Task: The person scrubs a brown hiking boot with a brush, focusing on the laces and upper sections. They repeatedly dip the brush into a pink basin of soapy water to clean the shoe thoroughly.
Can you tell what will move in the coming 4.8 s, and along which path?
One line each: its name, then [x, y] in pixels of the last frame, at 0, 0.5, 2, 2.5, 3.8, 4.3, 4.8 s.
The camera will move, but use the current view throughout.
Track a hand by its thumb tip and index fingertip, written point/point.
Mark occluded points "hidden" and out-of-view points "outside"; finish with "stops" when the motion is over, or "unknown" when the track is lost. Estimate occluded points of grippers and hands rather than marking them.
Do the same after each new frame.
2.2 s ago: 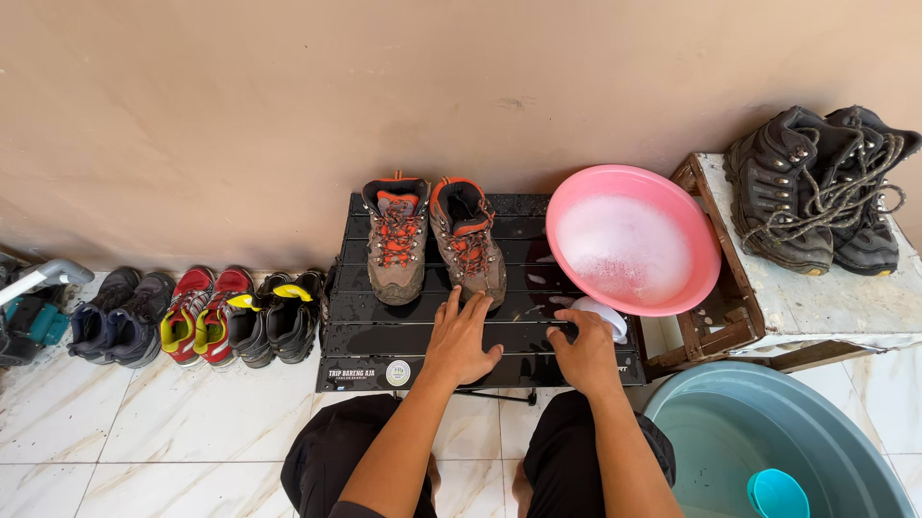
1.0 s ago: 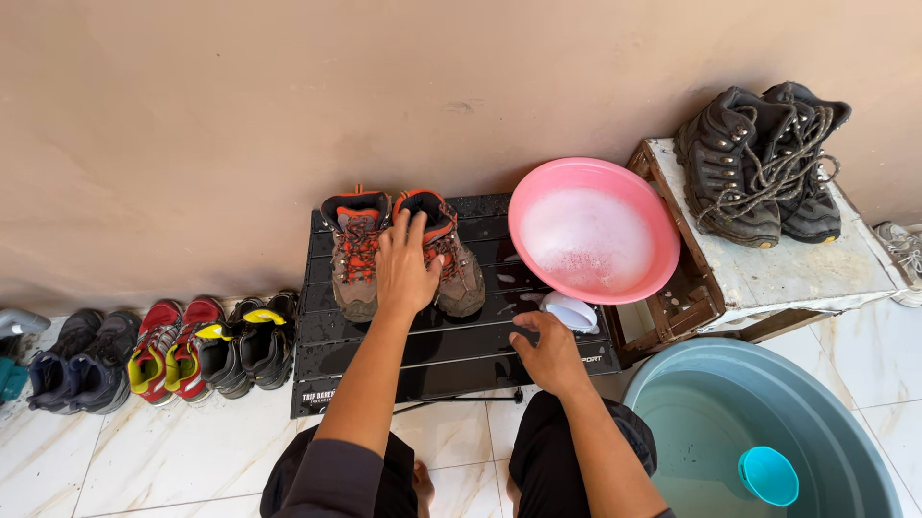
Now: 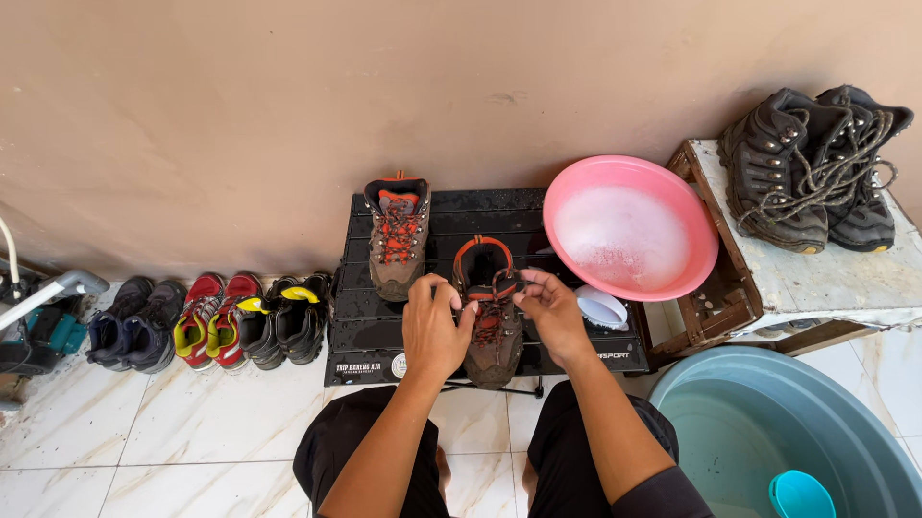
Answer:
brown hiking boot with orange trim: [490, 312] [487, 312] [478, 297] stops
left hand: [471, 306]/[455, 310] [469, 327]/[462, 320] [473, 297]/[468, 297] [476, 312]/[473, 304] [415, 304]/[404, 312] [467, 304]/[471, 291] [469, 298]/[469, 303]
right hand: [514, 297]/[520, 274] [505, 314]/[510, 293] [493, 314]/[495, 294] [490, 313]/[491, 299] [557, 303]/[566, 284] [501, 326]/[492, 297] [486, 303]/[487, 300]

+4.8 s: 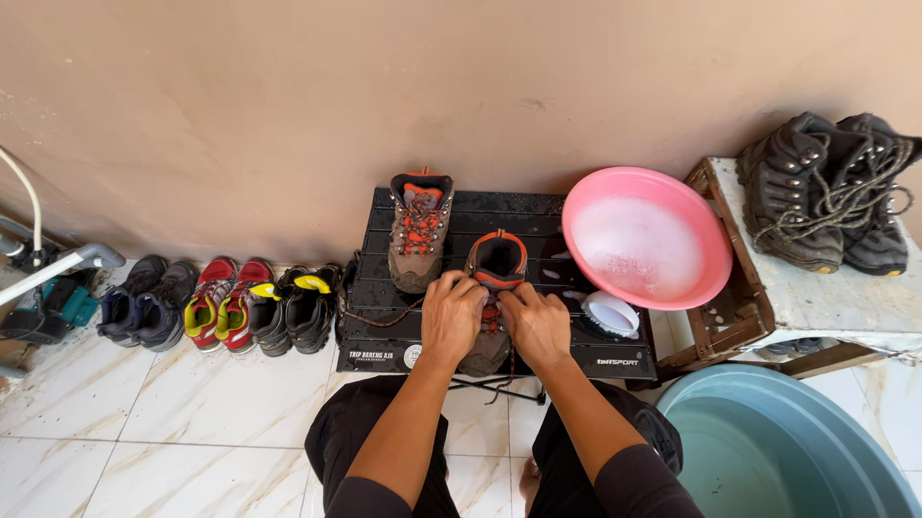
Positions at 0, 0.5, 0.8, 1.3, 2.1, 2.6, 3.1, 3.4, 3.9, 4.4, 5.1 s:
left hand: [485, 295]/[484, 300] [468, 305]/[464, 291] [462, 291]/[461, 284] [463, 297]/[460, 293] [428, 298]/[440, 298] [406, 281]/[415, 279] [443, 296]/[437, 281] [476, 314]/[476, 299] [495, 288]/[470, 301] [479, 273]/[463, 294] [485, 281]/[466, 299]
right hand: [501, 302]/[502, 300] [520, 309]/[527, 287] [543, 288]/[545, 290] [497, 308]/[504, 304] [521, 349]/[533, 317] [583, 300]/[589, 285] [566, 308]/[569, 292] [513, 304]/[524, 279] [528, 283]/[525, 283] stops

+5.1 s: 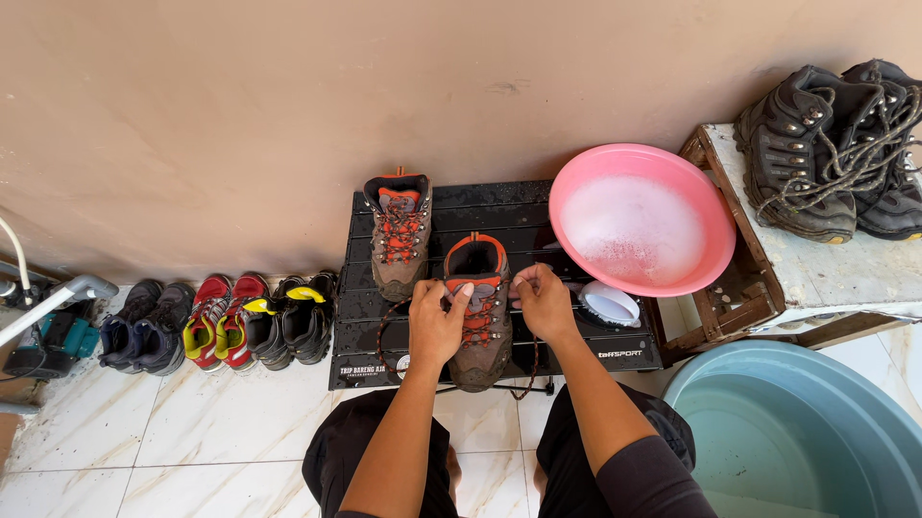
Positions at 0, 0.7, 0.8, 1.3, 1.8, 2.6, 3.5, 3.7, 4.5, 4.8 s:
left hand: [469, 286]/[451, 307] [473, 283]/[453, 306] [471, 281]/[452, 306] [466, 280]/[447, 306] [479, 294]/[451, 311] [479, 294]/[455, 285] [473, 295]/[452, 305] [491, 300]/[452, 305] [472, 288]/[456, 300] [472, 288]/[456, 301]
right hand: [519, 280]/[517, 278] [508, 286]/[511, 292] [511, 284]/[511, 289] [502, 286]/[498, 290] [510, 289]/[504, 296] [503, 287]/[498, 285] [514, 282]/[508, 288] [506, 285]/[504, 287] [512, 287]/[505, 296] [504, 284]/[504, 286]

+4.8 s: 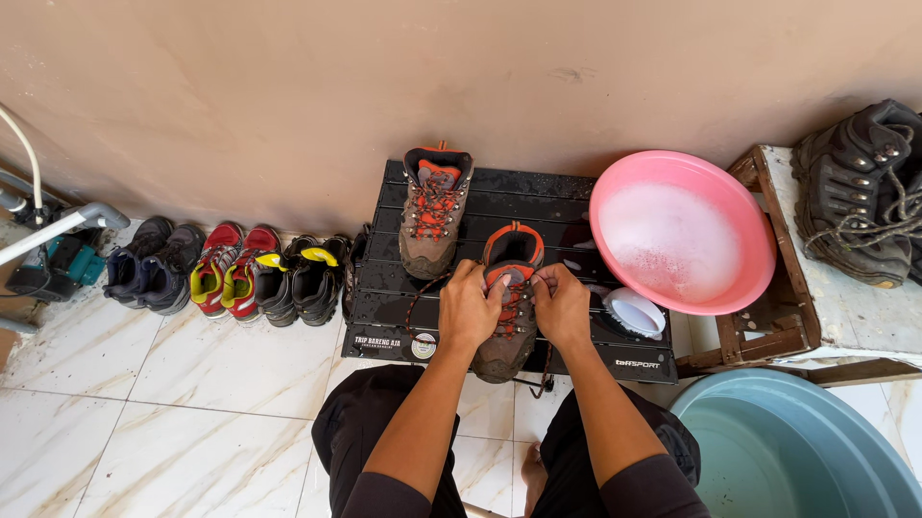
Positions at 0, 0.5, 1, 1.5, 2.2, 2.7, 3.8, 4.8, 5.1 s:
left hand: [505, 279]/[486, 289] [507, 279]/[488, 280] [531, 295]/[486, 293] [508, 277]/[484, 290] [543, 291]/[516, 261] [531, 278]/[498, 266] [506, 304]/[503, 260] [536, 292]/[527, 276] [533, 282]/[529, 274]
right hand: [536, 279]/[535, 281] [538, 283]/[529, 285] [531, 292]/[534, 294] [505, 287]/[529, 304] [537, 296]/[543, 292] [533, 291]/[537, 268] [538, 278]/[528, 251] [548, 294]/[541, 299] [552, 287]/[545, 294]

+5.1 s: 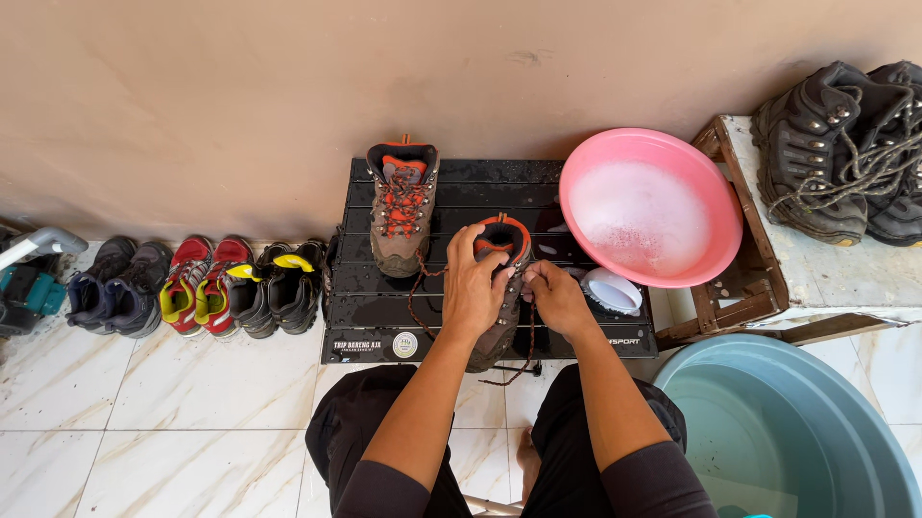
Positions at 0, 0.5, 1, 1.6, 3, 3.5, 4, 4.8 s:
left hand: [509, 270]/[504, 262] [506, 266]/[496, 265] [502, 272]/[497, 265] [461, 291]/[457, 277] [472, 311]/[457, 250] [467, 317]/[460, 302] [466, 303]/[469, 294] [454, 266]/[466, 267]
right hand: [529, 273]/[522, 281] [514, 277]/[512, 283] [529, 266]/[519, 283] [515, 274]/[528, 243] [477, 300]/[486, 297] [476, 302]/[484, 298] [473, 309]/[470, 293] [474, 299]/[481, 295]

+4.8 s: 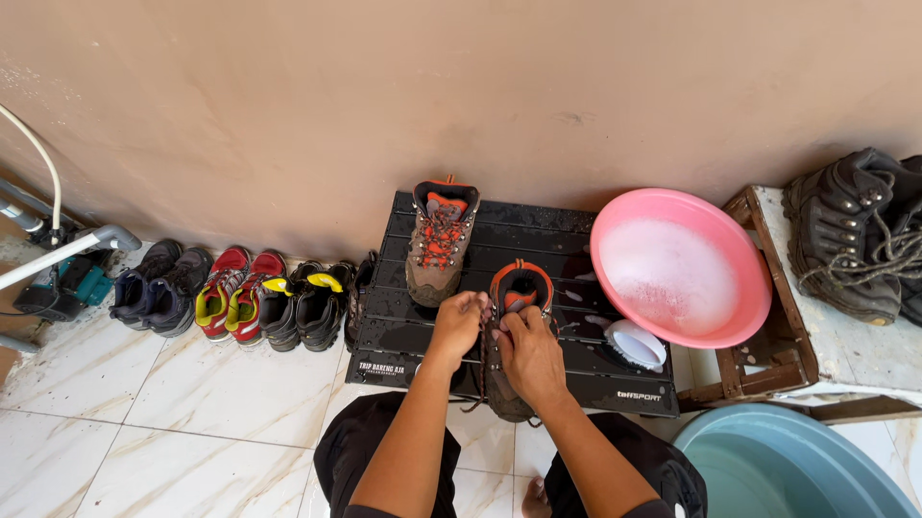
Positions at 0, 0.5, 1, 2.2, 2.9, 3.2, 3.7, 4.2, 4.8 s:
brown hiking boot with orange trim: [517, 338] [517, 337] [515, 337] [520, 329] [523, 316] [523, 318] [532, 331] [524, 327] [525, 318]
left hand: [480, 300]/[491, 301] [491, 320]/[486, 308] [483, 302]/[490, 312] [507, 310]/[495, 292] [517, 331]/[506, 299] [512, 324]/[496, 322] [515, 353]/[499, 345] [507, 345]/[487, 343] [506, 343]/[487, 340]
right hand: [497, 333]/[505, 331] [501, 333]/[506, 335] [500, 342]/[507, 343] [524, 342]/[529, 348] [523, 350]/[533, 341] [534, 334]/[543, 331] [535, 347]/[537, 361] [558, 327]/[558, 330] [566, 316]/[566, 325]

